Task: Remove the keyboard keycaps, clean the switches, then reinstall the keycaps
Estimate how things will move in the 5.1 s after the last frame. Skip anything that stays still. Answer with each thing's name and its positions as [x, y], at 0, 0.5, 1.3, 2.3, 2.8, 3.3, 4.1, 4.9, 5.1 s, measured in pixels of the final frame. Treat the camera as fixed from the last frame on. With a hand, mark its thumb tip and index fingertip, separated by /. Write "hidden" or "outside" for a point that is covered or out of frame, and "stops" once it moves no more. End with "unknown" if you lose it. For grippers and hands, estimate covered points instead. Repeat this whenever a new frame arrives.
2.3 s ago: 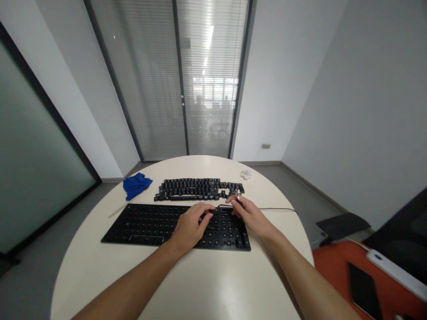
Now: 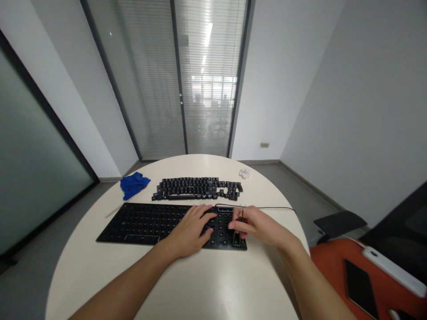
wire keycap puller with black handle: [238, 221] [239, 227] [238, 208] [228, 211] [232, 209] [223, 213] [245, 199] [251, 199] [246, 209]
small black keycap: [236, 242] [236, 242] [226, 222] [214, 215] [210, 211] [212, 210] [238, 198] stops
left hand: [210, 229]/[218, 217] [210, 229]/[218, 217] [214, 229]/[219, 214] [211, 218]/[216, 214] [208, 209]/[211, 209] [211, 208]/[208, 212] [212, 223]/[216, 217] [222, 247]/[228, 223] [222, 247]/[228, 223]
right hand: [227, 225]/[236, 230] [227, 238]/[228, 241] [229, 206]/[229, 210] [218, 216]/[217, 214] [222, 212]/[218, 214] [212, 217]/[208, 210] [242, 200]/[241, 198] [243, 197]/[241, 201] [239, 209]/[240, 213]

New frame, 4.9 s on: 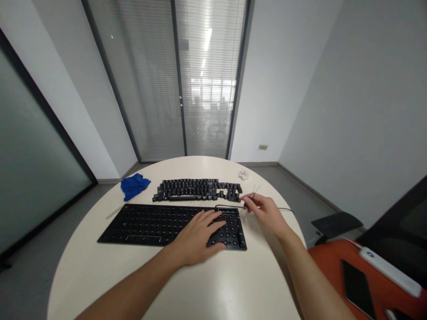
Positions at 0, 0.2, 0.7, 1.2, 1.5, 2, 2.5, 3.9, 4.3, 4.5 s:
wire keycap puller with black handle: [251, 200] [250, 210] [248, 215] [249, 217] [250, 227] [251, 220] [246, 211] [232, 215] [224, 221] [229, 212]
long black keycap: [242, 239] [242, 239] [242, 239] [242, 239] [242, 239] [242, 239] [231, 228] [215, 212] [216, 215] [224, 205]
left hand: [223, 247]/[229, 223] [223, 247]/[229, 223] [223, 247]/[228, 223] [222, 246]/[227, 223] [222, 246]/[227, 223] [222, 247]/[228, 224] [220, 236]/[224, 217] [213, 213]/[211, 206] stops
right hand: [243, 198]/[241, 202] [239, 209]/[241, 213] [238, 220]/[240, 224] [238, 222]/[239, 228] [239, 237]/[242, 238] [239, 227]/[246, 236] [234, 216]/[230, 220] [225, 216]/[219, 212] [215, 229]/[209, 212] [225, 212]/[223, 199]

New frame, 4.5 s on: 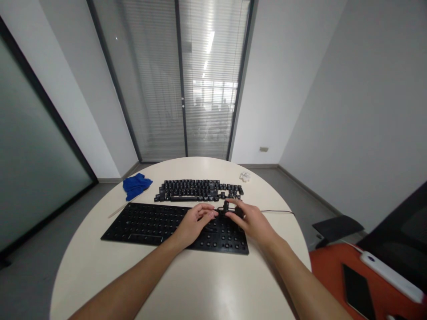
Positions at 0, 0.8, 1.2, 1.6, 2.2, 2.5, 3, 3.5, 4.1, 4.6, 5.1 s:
black keyboard base: [176, 227] [176, 227] [176, 227] [176, 227] [176, 227] [176, 227] [176, 227] [194, 223] [207, 222] stops
wire keycap puller with black handle: [236, 212] [249, 200] [257, 197] [259, 187] [252, 187] [247, 189] stops
white toothbrush: [118, 210] [118, 210] [118, 210] [118, 210] [118, 210] [118, 210] [127, 204] [135, 199] [143, 189] [188, 195] [196, 197]
long black keycap: [226, 206] [243, 196] stops
left hand: [216, 213]/[214, 209] [216, 213]/[213, 209] [214, 230]/[219, 222] [209, 242]/[214, 219] [220, 243]/[223, 219] [226, 243]/[228, 217] [140, 192]/[137, 189] [130, 200]/[133, 198] [139, 194]/[144, 191] [194, 201]/[192, 199] [155, 204]/[153, 206]
right hand: [228, 213]/[225, 200] [246, 203]/[246, 198] [248, 199]/[253, 189] [253, 189]/[258, 187] [248, 185]/[251, 190] [248, 182]/[250, 181] [194, 238]/[187, 215] [206, 237]/[199, 219] [219, 233]/[210, 217] [193, 211]/[190, 194] [203, 204]/[198, 208]

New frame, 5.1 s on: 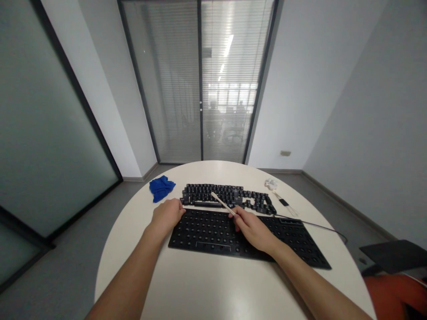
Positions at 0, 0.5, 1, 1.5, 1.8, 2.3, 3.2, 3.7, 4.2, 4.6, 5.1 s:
black keyboard base: [245, 236] [257, 240] stops
white toothbrush: [228, 207] [223, 214] [208, 214] [206, 220] [207, 226] [205, 243] [211, 228] [219, 219] [216, 219] [221, 214] [218, 225]
left hand: [183, 210]/[181, 212] [191, 212]/[190, 214] stops
right hand: [235, 215]/[230, 219] [232, 223]/[223, 213] [215, 221]/[204, 214] [217, 227]/[204, 221] [218, 233]/[203, 227] [219, 247]/[202, 246] [223, 232]/[209, 227] [228, 223]/[217, 220] [224, 224]/[213, 219] [228, 219]/[219, 216] [228, 227]/[216, 225]

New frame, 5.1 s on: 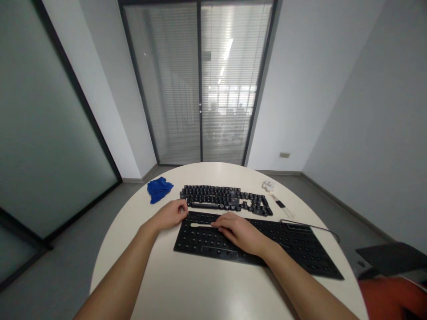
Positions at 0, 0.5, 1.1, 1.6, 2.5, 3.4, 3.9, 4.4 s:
white toothbrush: [211, 226] [222, 212] [212, 232] [204, 245] [228, 217] [221, 224] [229, 215] [217, 238]
right hand: [221, 228]/[210, 226] [228, 218]/[220, 215] [222, 232]/[212, 233] [218, 247]/[205, 247] [230, 219]/[222, 217] [228, 225]/[221, 225] [234, 218]/[228, 217] [225, 239]/[218, 240]

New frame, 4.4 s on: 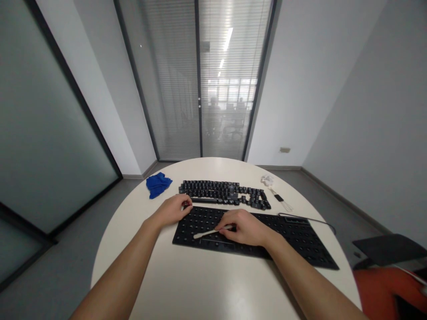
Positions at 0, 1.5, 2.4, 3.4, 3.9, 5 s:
white toothbrush: [214, 231] [230, 211] [227, 209] [227, 216] [214, 236] [221, 229]
right hand: [223, 232]/[215, 233] [236, 214]/[230, 213] [232, 213]/[225, 211] [235, 218]/[229, 217] [226, 238]/[216, 238] [231, 231]/[223, 230]

